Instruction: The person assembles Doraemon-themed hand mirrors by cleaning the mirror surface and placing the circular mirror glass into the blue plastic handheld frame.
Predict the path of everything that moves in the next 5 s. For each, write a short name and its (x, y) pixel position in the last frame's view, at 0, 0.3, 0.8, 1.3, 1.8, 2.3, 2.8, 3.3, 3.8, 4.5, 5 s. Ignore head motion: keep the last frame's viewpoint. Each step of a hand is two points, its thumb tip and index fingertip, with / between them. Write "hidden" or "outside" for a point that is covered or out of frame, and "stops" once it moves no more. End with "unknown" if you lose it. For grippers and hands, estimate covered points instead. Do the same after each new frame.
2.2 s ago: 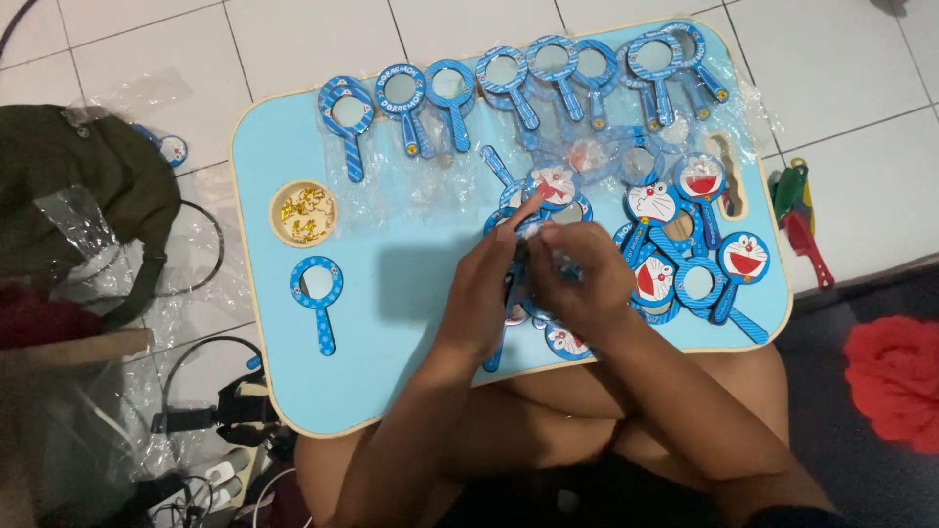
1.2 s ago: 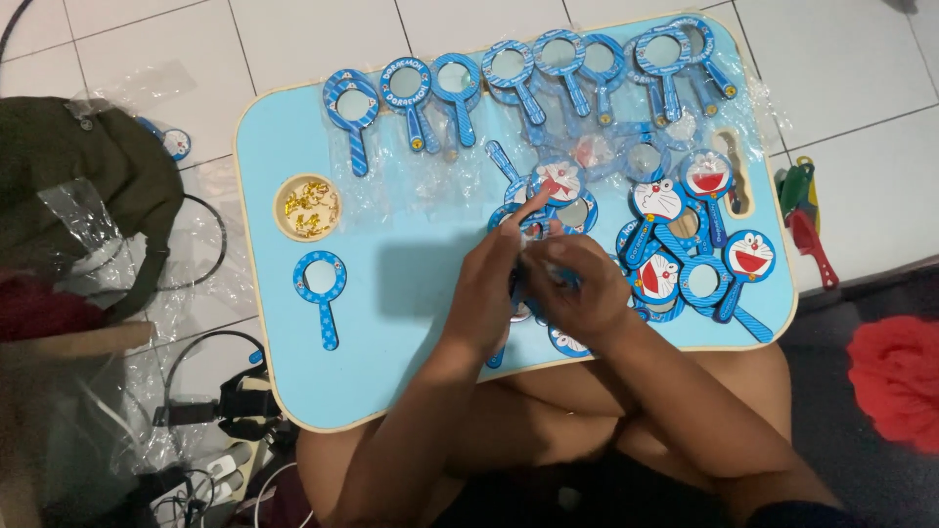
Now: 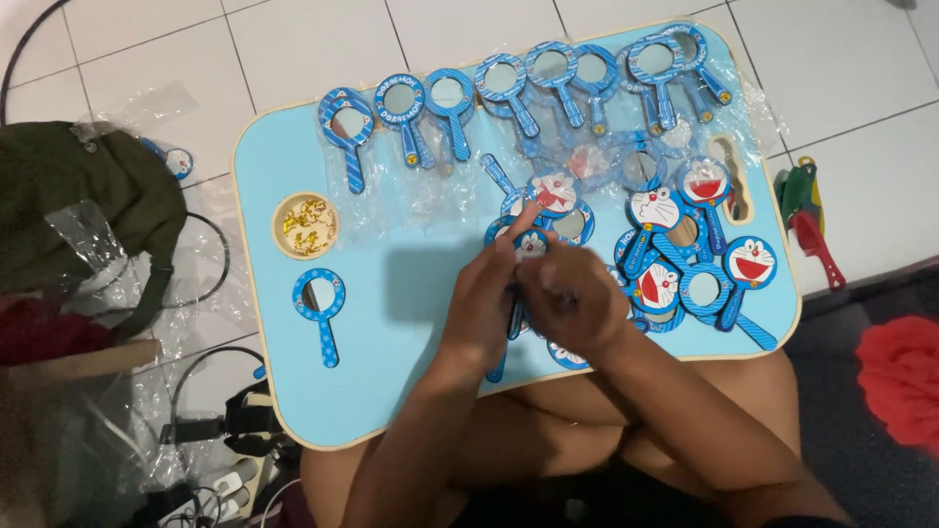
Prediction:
crumpled white tissue: (528, 255) (530, 262) (541, 258) (515, 269) (544, 258) (554, 259) (541, 246) (546, 241) (551, 235) (515, 283) (498, 295)
left hand: (499, 242)/(529, 210) (501, 245)/(527, 208) (496, 246)/(519, 211) (478, 237)/(509, 206) (469, 234)/(509, 204) (477, 236)/(518, 202) (512, 249)/(538, 213) (479, 237)/(525, 209) (507, 240)/(538, 210) (484, 242)/(524, 209) (470, 239)/(519, 209)
right hand: (525, 271)/(546, 263) (525, 276)/(549, 270) (523, 298)/(539, 286) (517, 284)/(529, 280) (525, 280)/(539, 276) (532, 251)/(559, 239) (541, 259)/(560, 247) (518, 291)/(529, 290) (541, 248)/(565, 240) (530, 301)/(531, 299) (508, 318)/(517, 316)

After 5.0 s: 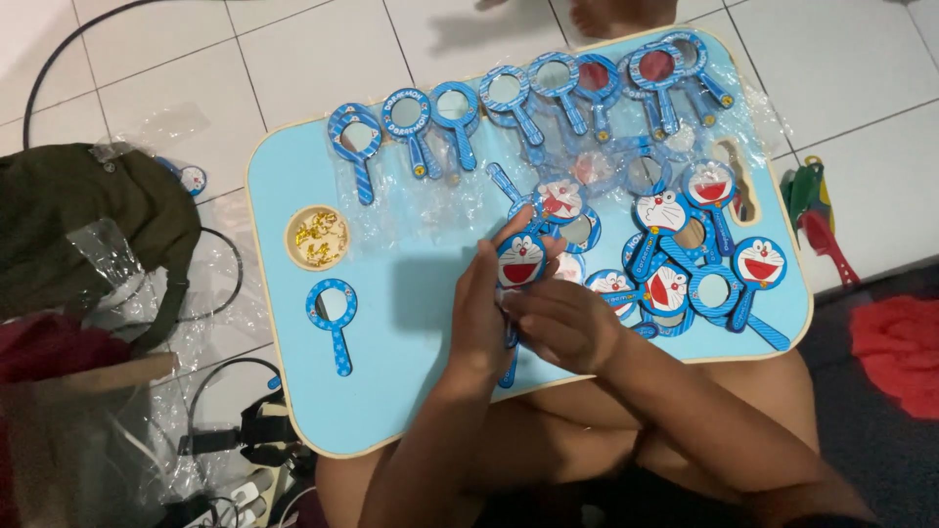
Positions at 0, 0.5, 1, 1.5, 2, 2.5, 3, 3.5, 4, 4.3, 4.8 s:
blue wavy-striped Doraemon hand mirror: (518, 271) (505, 270) (481, 264) (483, 269) (521, 274) (493, 287) (385, 299) stops
crumpled white tissue: (503, 296) (500, 307) (497, 330) (537, 277) (537, 274) (553, 277) (526, 274) (531, 271) (547, 260) (610, 226) (623, 221)
blue patterned Doraemon hand mirror: hidden hidden hidden hidden hidden hidden (534, 310) (534, 310) (534, 310) (558, 304) (566, 305)
left hand: (474, 241)/(523, 211) (459, 242)/(508, 211) (424, 234)/(477, 206) (513, 240)/(495, 230) (490, 244)/(535, 225) (474, 259)/(505, 238) (365, 264)/(370, 259) (414, 320)/(369, 278) (417, 303)/(362, 267) (539, 316)/(526, 281) (599, 322)/(561, 274)
right hand: (513, 320)/(521, 317) (518, 331)/(524, 313) (527, 360)/(512, 357) (547, 288)/(571, 276) (523, 285)/(533, 273) (558, 280)/(589, 280) (526, 279)/(548, 266) (529, 277)/(551, 266) (539, 265)/(569, 248) (628, 212)/(667, 206) (646, 207)/(674, 197)

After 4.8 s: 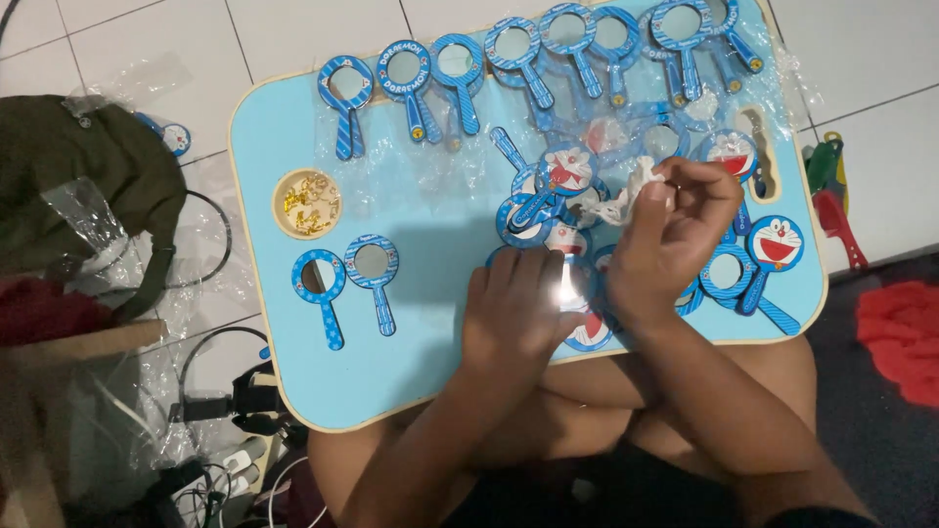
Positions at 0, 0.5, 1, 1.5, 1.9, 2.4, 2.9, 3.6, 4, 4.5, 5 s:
crumpled white tissue: (627, 194) (618, 196) (561, 219) (566, 219) (558, 223) (529, 221) (550, 235) (538, 239) (537, 241) (543, 236) (527, 238)
blue patterned Doraemon hand mirror: (560, 283) (533, 257) (495, 238) (480, 221) (491, 219) (519, 232) (534, 236) (534, 240) (535, 242) (534, 246) (523, 245)
left hand: (595, 302)/(556, 250) (563, 285)/(504, 228) (535, 237)/(479, 197) (521, 235)/(462, 176) (516, 244)/(475, 172) (506, 238)/(519, 199) (517, 239)/(544, 198) (511, 240)/(547, 205) (515, 237)/(546, 200) (506, 234)/(538, 200) (493, 235)/(528, 196)
right hand: (654, 178)/(685, 167) (648, 181)/(686, 164) (576, 200)/(559, 187) (560, 209)/(555, 193) (554, 218)/(551, 205) (536, 229)/(537, 219) (553, 239)/(561, 233) (539, 249)/(545, 236) (531, 252)/(540, 246) (547, 242)/(566, 229) (532, 257)/(544, 245)

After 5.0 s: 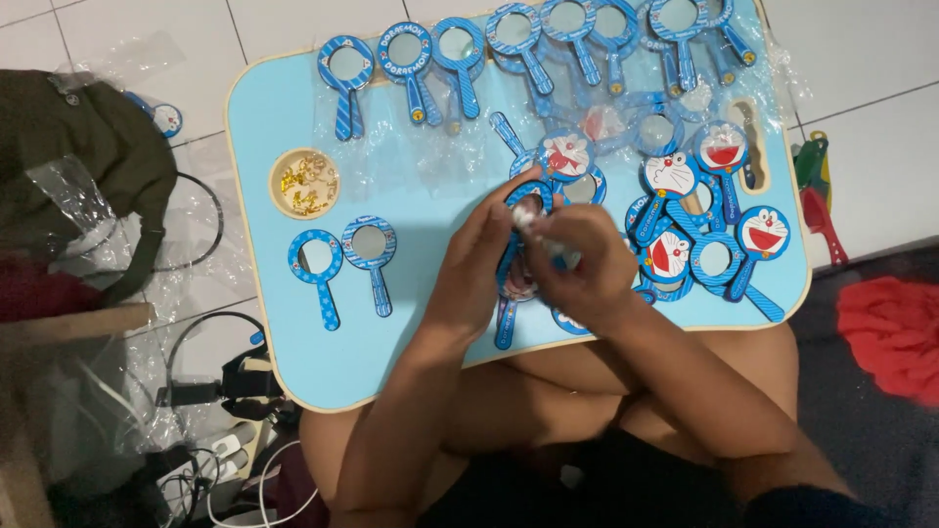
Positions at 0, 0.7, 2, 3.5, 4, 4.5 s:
crumpled white tissue: (527, 216) (529, 222) (525, 230) (535, 214) (534, 211) (555, 219)
right hand: (530, 235)/(544, 223) (533, 232)/(538, 226) (510, 232)/(510, 211) (531, 215)/(546, 196) (534, 225)/(558, 197) (539, 213)/(572, 183)

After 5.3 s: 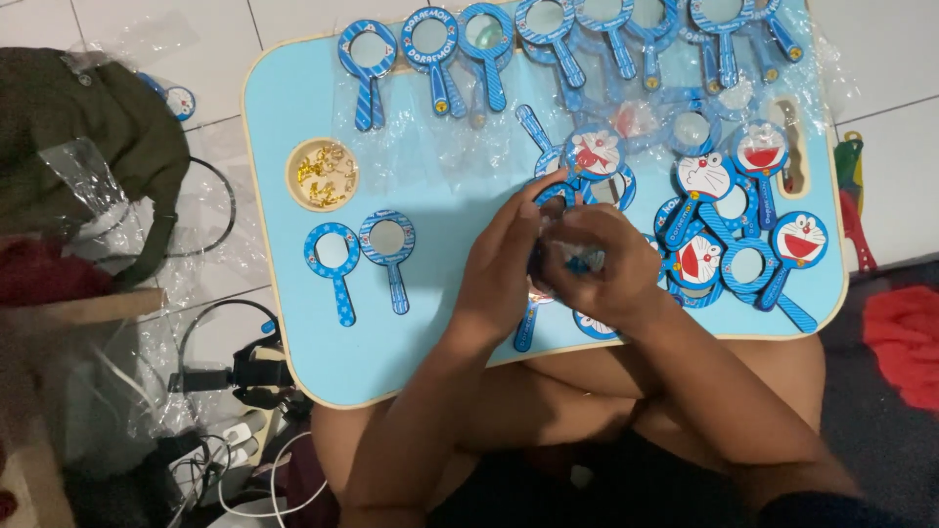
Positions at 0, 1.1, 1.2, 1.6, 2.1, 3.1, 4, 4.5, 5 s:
crumpled white tissue: (558, 224) (576, 215) (557, 219) (590, 203) (556, 217) (578, 218) (532, 247) (507, 279) (532, 235)
blue patterned Doraemon hand mirror: (549, 216) (553, 215) (552, 213) (558, 220) (546, 220) (533, 220) (533, 217) (521, 211) (538, 219)
left hand: (530, 202)/(562, 170) (530, 200)/(562, 170) (528, 200)/(561, 169) (536, 207)/(569, 180) (516, 199)/(554, 182) (486, 197)/(539, 167) (502, 197)/(536, 157) (480, 193)/(521, 161) (501, 205)/(538, 182)
right hand: (547, 239)/(570, 209) (555, 212)/(575, 198) (547, 235)/(564, 211) (581, 198)/(622, 181) (541, 231)/(571, 218) (562, 215)/(589, 195) (527, 257)/(541, 235) (517, 314)/(519, 303) (535, 257)/(547, 246)

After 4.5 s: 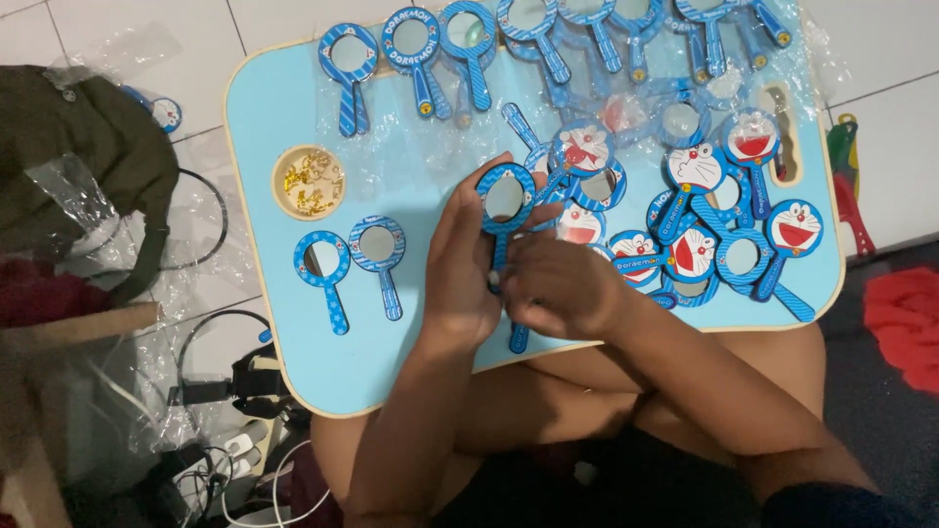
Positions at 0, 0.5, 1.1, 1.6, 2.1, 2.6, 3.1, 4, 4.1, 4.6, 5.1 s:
crumpled white tissue: (494, 277) (518, 232) (562, 205) (526, 226) (529, 223) (539, 206) (575, 206) (532, 235) (553, 218) (534, 230) (522, 253)
blue patterned Doraemon hand mirror: (505, 208) (524, 216) (544, 211) (526, 218) (535, 216) (533, 215) (516, 212) (516, 232) (519, 233) (527, 239) (528, 253)
left hand: (461, 192)/(504, 157) (485, 203)/(523, 178) (523, 216)/(560, 222) (485, 208)/(530, 206) (501, 208)/(539, 215) (509, 202)/(538, 191) (484, 195)/(519, 164) (483, 193)/(534, 179) (492, 197)/(540, 184) (505, 206)/(547, 194) (506, 215)/(544, 185)
right hand: (505, 312)/(508, 301) (523, 254)/(533, 243) (555, 210)/(592, 207) (534, 240)/(550, 237) (536, 232)/(545, 235) (544, 218)/(566, 214) (563, 206)/(598, 187) (528, 241)/(547, 227) (546, 208)/(568, 195) (539, 250)/(558, 242) (530, 284)/(537, 276)

